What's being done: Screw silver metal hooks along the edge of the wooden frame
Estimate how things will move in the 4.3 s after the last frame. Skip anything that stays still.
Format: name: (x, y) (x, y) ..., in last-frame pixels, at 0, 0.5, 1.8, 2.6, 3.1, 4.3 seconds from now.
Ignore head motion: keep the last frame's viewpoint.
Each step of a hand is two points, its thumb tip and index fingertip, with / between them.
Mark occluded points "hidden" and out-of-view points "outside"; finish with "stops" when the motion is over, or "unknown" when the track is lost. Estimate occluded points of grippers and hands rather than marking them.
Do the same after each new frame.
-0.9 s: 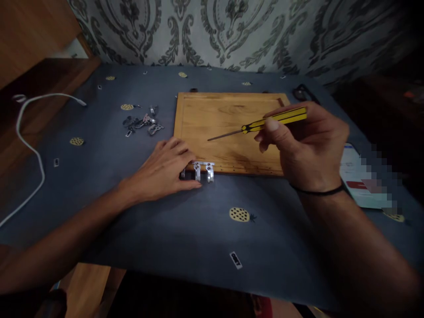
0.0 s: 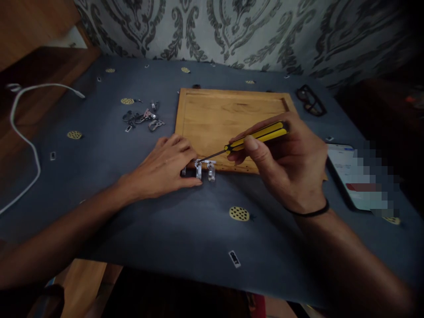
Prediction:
yellow-handled screwdriver: (238, 145) (217, 138) (237, 132) (228, 140) stops
left hand: (202, 181)/(195, 165) (201, 181)/(196, 164) (202, 185)/(194, 165) (174, 127)/(172, 127) (117, 95)/(123, 100) (145, 112)/(145, 120)
right hand: (240, 137)/(248, 142) (203, 136)/(213, 140) (242, 121)/(244, 127) (234, 140)/(230, 136) (281, 157)/(274, 151) (268, 173)/(260, 165)

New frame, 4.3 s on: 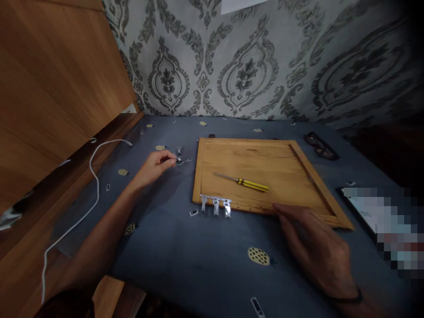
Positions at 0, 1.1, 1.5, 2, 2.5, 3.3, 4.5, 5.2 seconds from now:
silver metal hook: (180, 161) (239, 218) (238, 221) (260, 209) (248, 214) (242, 207) stops
left hand: (175, 160)/(175, 164) (220, 225)/(227, 230) (226, 234)/(229, 241) (212, 218)/(218, 219) (184, 182)/(184, 184) (185, 192)/(186, 194) (185, 193)/(188, 195) (186, 195)/(189, 197)
right hand: (280, 217)/(271, 209) (233, 232)/(227, 223) (226, 240)/(227, 235) (253, 224)/(250, 226) (248, 219)/(253, 234) (236, 211)/(245, 223) (236, 211)/(247, 223) (236, 211)/(249, 223)

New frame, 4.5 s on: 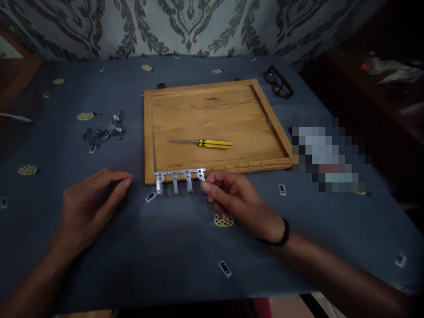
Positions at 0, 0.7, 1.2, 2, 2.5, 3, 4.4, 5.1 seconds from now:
silver metal hook: (201, 178) (202, 178) (202, 178) (201, 178) (203, 180) (202, 182) (175, 215) (100, 183)
silver metal hook: hidden hidden hidden hidden hidden (122, 126) (122, 163) (126, 150)
left hand: (127, 180)/(133, 181) (130, 182)/(135, 183) (131, 183)/(135, 184) (111, 163)/(118, 166) (118, 117)/(115, 123) (111, 130)/(112, 134) (109, 175)/(107, 176) (89, 128)/(98, 129)
right hand: (192, 188)/(209, 192) (193, 188)/(211, 192) (193, 188)/(211, 193) (202, 182)/(212, 197) (201, 187)/(211, 196) (198, 192)/(210, 195) (178, 225)/(197, 219) (119, 190)/(143, 198)

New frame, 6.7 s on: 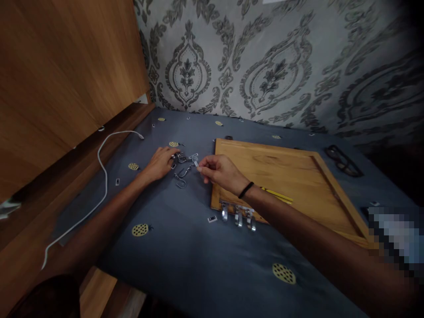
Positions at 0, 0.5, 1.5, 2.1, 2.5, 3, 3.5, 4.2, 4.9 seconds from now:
silver metal hook: (195, 161) (193, 165) (191, 175) stops
silver metal hook: hidden (173, 154) (192, 162) (195, 160) (195, 159) (210, 167) (225, 207) (231, 216) (229, 215)
left hand: (171, 160)/(181, 155) (171, 155)/(172, 158) (196, 164)/(193, 165) (191, 163)/(191, 167) (177, 163)/(178, 160) (177, 156)/(179, 158) (173, 162)/(172, 163) (182, 150)/(184, 153) (188, 151)/(186, 156)

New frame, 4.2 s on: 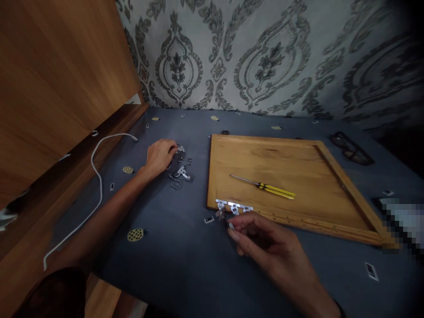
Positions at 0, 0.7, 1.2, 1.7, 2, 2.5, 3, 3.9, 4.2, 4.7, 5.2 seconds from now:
silver metal hook: (223, 217) (222, 216) (229, 209) (235, 208) (240, 206) (239, 205) (230, 200) (247, 207) (258, 206) (274, 216) (282, 227)
silver metal hook: (180, 150) (178, 150) (190, 160) (198, 171) (207, 182) (209, 184) (204, 179) (173, 164) hidden hidden hidden
left hand: (176, 149)/(178, 152) (180, 150)/(178, 155) (191, 163)/(188, 166) (200, 175)/(194, 177) (212, 187)/(202, 189) (215, 189)/(204, 191) (208, 182)/(199, 185) (176, 156)/(179, 157) (188, 162)/(186, 165) (184, 157)/(184, 159) (238, 189)/(243, 193)
right hand: (225, 230)/(227, 228) (223, 228)/(226, 224) (228, 219)/(232, 218) (233, 219)/(238, 216) (237, 217)/(241, 214) (235, 217)/(240, 214) (227, 210)/(231, 206) (246, 220)/(249, 217) (256, 221)/(259, 217) (276, 229)/(276, 225) (282, 240)/(283, 237)

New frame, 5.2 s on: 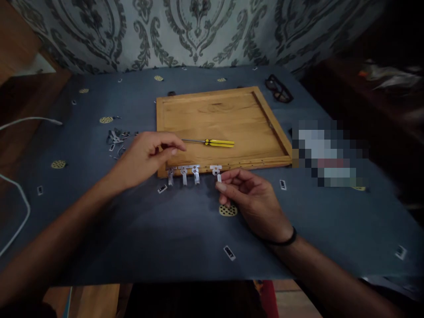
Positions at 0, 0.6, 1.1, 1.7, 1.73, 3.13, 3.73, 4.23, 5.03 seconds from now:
silver metal hook: (217, 173) (208, 169) stops
left hand: (177, 150)/(184, 152) (184, 158)/(199, 166) (189, 160)/(197, 172) (192, 158)/(198, 173) (193, 158)/(198, 173) unknown
right hand: (214, 184)/(221, 181) (204, 176)/(210, 175) (202, 177)/(209, 174) (207, 180)/(213, 174) (208, 180)/(213, 176) (213, 180)/(213, 186) (214, 180)/(213, 185) (222, 176)/(211, 173) (218, 176)/(211, 181)

